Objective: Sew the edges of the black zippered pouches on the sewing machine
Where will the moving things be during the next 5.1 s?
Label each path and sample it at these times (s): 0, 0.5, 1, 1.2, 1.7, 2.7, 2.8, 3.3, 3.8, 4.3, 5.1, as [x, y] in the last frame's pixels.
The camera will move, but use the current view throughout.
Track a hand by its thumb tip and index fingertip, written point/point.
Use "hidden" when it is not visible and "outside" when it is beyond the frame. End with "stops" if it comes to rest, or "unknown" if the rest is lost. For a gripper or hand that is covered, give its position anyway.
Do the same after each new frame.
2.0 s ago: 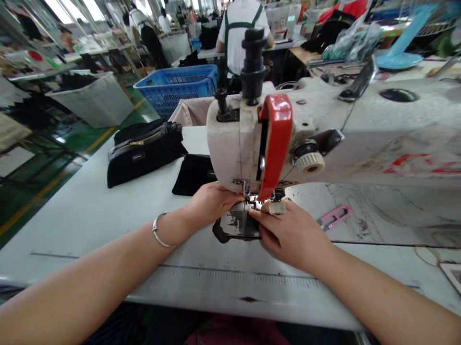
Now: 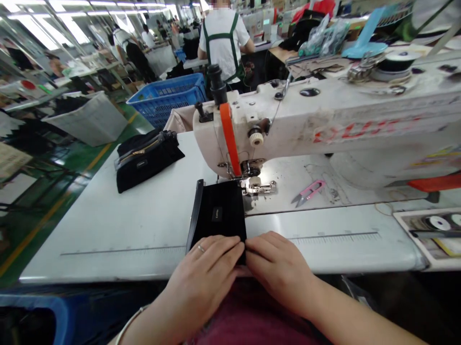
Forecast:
black zippered pouch: [218, 220] [221, 225] [220, 224] [220, 223] [219, 219] [214, 185] [214, 183] [206, 171] [205, 171] [195, 197] [209, 212]
left hand: [230, 266]/[243, 249] [239, 264]/[250, 260] [238, 270]/[250, 264] [236, 269]/[249, 264] [234, 274]/[247, 264] [235, 209]/[241, 211] [234, 204]/[241, 205] [234, 188]/[238, 192] [231, 188]/[238, 190] [232, 204]/[240, 197] [245, 236]/[248, 209]
right hand: [247, 259]/[245, 261] [254, 278]/[246, 274] [263, 281]/[252, 276] [266, 280]/[254, 271] [260, 269]/[245, 260] [253, 216]/[242, 210] [252, 213]/[242, 207] [251, 209]/[242, 205] [249, 208]/[240, 203] [251, 209]/[241, 204] [258, 211]/[246, 209]

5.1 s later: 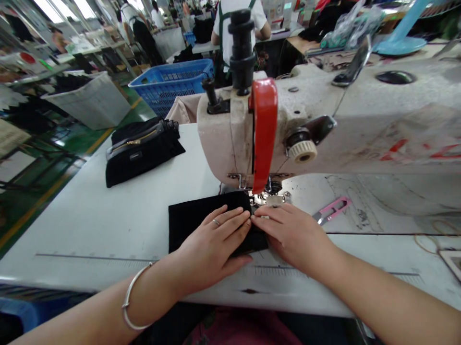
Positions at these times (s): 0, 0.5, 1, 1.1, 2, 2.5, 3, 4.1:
black zippered pouch: [209, 222] [208, 219] [207, 204] [206, 201] [206, 174] [206, 184] stops
left hand: [250, 257]/[255, 223] [246, 248]/[253, 230] [243, 235]/[252, 221] [242, 228]/[251, 216] [235, 208]/[241, 204] [241, 207]/[245, 205] [242, 211]/[247, 211] [245, 200]/[247, 201]
right hand: [267, 226]/[252, 222] [267, 220]/[253, 218] [266, 221]/[249, 213] [266, 220]/[249, 211] [265, 210]/[275, 218] [258, 213]/[258, 208] [256, 214]/[250, 213] [261, 206]/[251, 203]

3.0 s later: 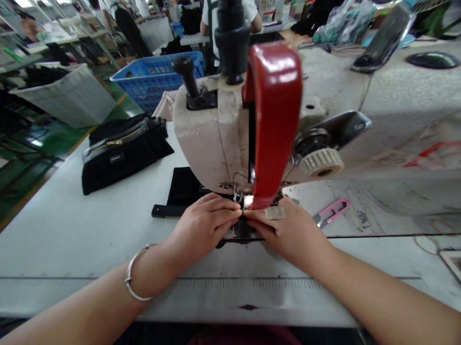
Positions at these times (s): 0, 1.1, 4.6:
left hand: [238, 218]/[244, 217] [240, 205]/[242, 205] unknown
right hand: [252, 220]/[246, 219] [258, 210]/[247, 207] [271, 242]/[260, 231]

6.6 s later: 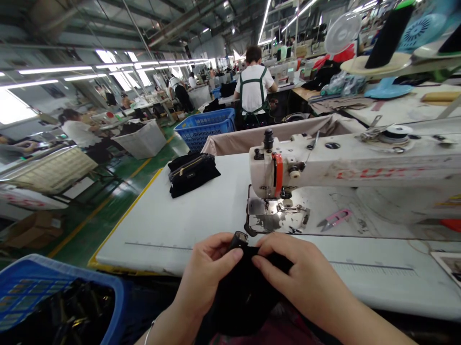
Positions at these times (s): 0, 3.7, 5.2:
black zippered pouch: [245, 283] [243, 218] [240, 220]
left hand: [244, 252]/[243, 241] [268, 186]/[267, 184] [257, 220]/[272, 214]
right hand: [259, 259]/[261, 265] [269, 224]/[258, 214] unknown

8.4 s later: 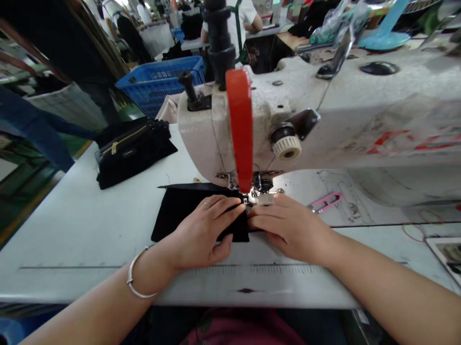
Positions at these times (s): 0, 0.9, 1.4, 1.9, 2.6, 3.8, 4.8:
black zippered pouch: [202, 213] [200, 204] [201, 204] [202, 204] [196, 192] [190, 175] [214, 252]
left hand: [229, 234]/[246, 211] [235, 225]/[246, 216] [232, 229]/[244, 226] [234, 228]/[245, 228] [232, 218]/[242, 218] [232, 193]/[237, 193] [220, 221]/[243, 209]
right hand: [262, 226]/[249, 229] [257, 238]/[247, 236] [261, 238]/[251, 240] [258, 240]/[248, 236] [261, 232]/[243, 221] [257, 222]/[244, 209] [262, 225]/[245, 216]

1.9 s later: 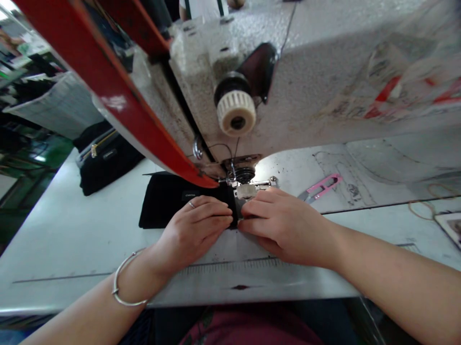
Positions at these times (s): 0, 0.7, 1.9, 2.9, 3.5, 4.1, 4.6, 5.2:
black zippered pouch: [187, 201] [181, 189] [173, 171] [205, 250] [204, 241] [207, 242] [207, 240] [207, 236]
left hand: [225, 224]/[236, 222] [222, 213]/[233, 211] [222, 186]/[228, 186] [210, 217]/[233, 202] [206, 290]/[227, 276] [234, 303]/[245, 295] [234, 298]/[238, 300] [232, 265]/[246, 238]
right hand: [251, 233]/[241, 230] [254, 225]/[234, 214] [250, 214]/[236, 202] [255, 217]/[237, 209] [247, 299]/[246, 300] [260, 311]/[249, 313] [259, 307]/[247, 300] [254, 318]/[242, 309]

